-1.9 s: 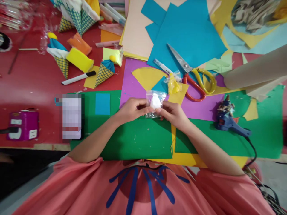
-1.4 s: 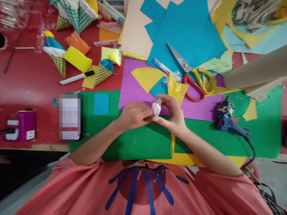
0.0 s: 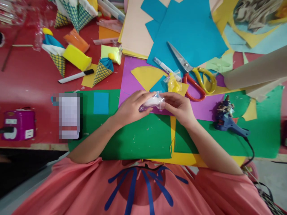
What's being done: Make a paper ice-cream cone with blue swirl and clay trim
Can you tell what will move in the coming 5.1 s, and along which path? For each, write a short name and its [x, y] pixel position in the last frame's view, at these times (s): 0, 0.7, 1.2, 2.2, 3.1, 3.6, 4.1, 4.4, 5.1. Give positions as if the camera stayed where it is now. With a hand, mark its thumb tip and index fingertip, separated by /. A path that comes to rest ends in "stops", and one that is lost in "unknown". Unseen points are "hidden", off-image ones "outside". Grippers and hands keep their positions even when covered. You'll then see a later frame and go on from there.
small clear plastic bag of white clay: [154, 102] [153, 103] [155, 103] [153, 104] [153, 104] [153, 108] [151, 110] [152, 111] [142, 97]
piece of white clay: [156, 101] [159, 102] [160, 103] [162, 104] [164, 104] [165, 107] [164, 108] [165, 109] [174, 102]
left hand: [152, 108]/[156, 93] [152, 105]/[154, 99] [153, 106]/[149, 104] [155, 108]/[152, 99] [156, 108]/[152, 102] [157, 112]/[160, 103] [157, 111]/[156, 107] [158, 113]/[159, 108] [151, 100]/[146, 92]
right hand: [160, 104]/[158, 95] [158, 108]/[156, 94] [157, 109]/[156, 96] [158, 108]/[156, 99] [159, 106]/[158, 104] [156, 106]/[157, 110] [156, 111]/[156, 112] [155, 110]/[156, 112] [172, 97]/[168, 94]

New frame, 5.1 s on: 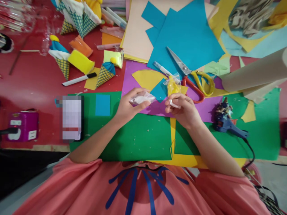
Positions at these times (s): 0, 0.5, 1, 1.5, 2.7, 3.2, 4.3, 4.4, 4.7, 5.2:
small clear plastic bag of white clay: [143, 99] [124, 81] [98, 56] stops
piece of white clay: [174, 104] [175, 105] [176, 105] [158, 107] [160, 110] [156, 111] stops
right hand: [172, 99]/[167, 96] [181, 89]/[181, 110] [181, 88]/[171, 106] [159, 109]/[154, 94] [156, 116]/[158, 108] [152, 118]/[152, 104] [155, 115]/[154, 106] [157, 113]/[156, 106] [158, 111]/[157, 106] [155, 117]/[156, 104]

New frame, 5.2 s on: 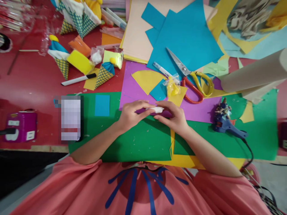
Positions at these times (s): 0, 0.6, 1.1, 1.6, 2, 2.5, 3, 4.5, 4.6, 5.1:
left hand: [154, 111]/[154, 108] [154, 112]/[155, 107] [154, 113]/[158, 105] [156, 115]/[157, 98] [152, 111]/[155, 104] [155, 111]/[154, 107] [154, 112]/[155, 108] [155, 114]/[157, 103] [153, 111]/[156, 104] [154, 115]/[157, 100]
right hand: [154, 117]/[155, 104] [156, 117]/[155, 103] [157, 111]/[156, 108] [158, 111]/[156, 105] [156, 115]/[158, 100] [155, 116]/[156, 104] [155, 116]/[155, 105] [160, 110]/[159, 105] stops

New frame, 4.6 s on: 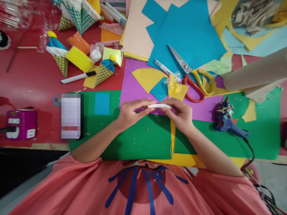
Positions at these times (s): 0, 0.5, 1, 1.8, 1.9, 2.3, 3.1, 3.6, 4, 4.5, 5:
piece of white clay: [160, 106] [159, 107] [160, 107] [154, 109] stops
left hand: [154, 110]/[157, 103] [155, 113]/[158, 98] [156, 115]/[157, 99] [154, 111]/[155, 107] [154, 110]/[155, 107] [155, 113]/[157, 100] [156, 114]/[158, 101] [154, 110]/[155, 107] [156, 113]/[156, 105] [156, 112]/[154, 108] [157, 113]/[154, 105]
right hand: [161, 108]/[160, 103] [160, 109]/[157, 105] [159, 110]/[158, 105] [158, 113]/[156, 109] [157, 114]/[157, 108] [159, 111]/[158, 106] [157, 112]/[156, 107] [155, 116]/[156, 103] [157, 111]/[156, 108] [155, 117]/[156, 106] [157, 110]/[156, 106]

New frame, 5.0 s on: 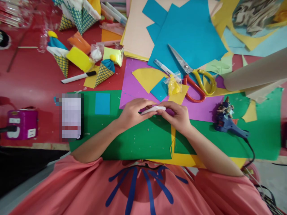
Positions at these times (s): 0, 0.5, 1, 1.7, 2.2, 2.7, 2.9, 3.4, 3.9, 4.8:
left hand: [157, 113]/[154, 105] [154, 109]/[155, 105] [155, 110]/[156, 107] [155, 111]/[155, 106] [154, 108]/[154, 102] [155, 111]/[155, 108] [154, 109]/[155, 106] [156, 112]/[156, 107] stops
right hand: [157, 110]/[156, 106] [157, 111]/[156, 103] [156, 113]/[155, 105] [158, 111]/[156, 107] [158, 111]/[159, 101] [159, 110]/[157, 108] [156, 114]/[158, 100] [157, 111]/[156, 108] [158, 111]/[155, 106] [160, 110]/[159, 104]

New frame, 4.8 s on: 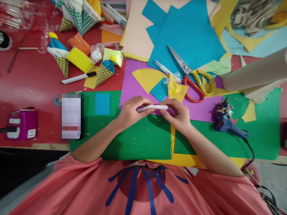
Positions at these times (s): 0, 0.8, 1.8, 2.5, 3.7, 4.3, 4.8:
piece of white clay: [153, 107] [154, 108] [156, 109] [156, 109] [161, 107] stops
left hand: [156, 111]/[152, 106] [155, 110]/[154, 107] [155, 112]/[155, 108] [155, 113]/[157, 108] [155, 111]/[157, 102] stops

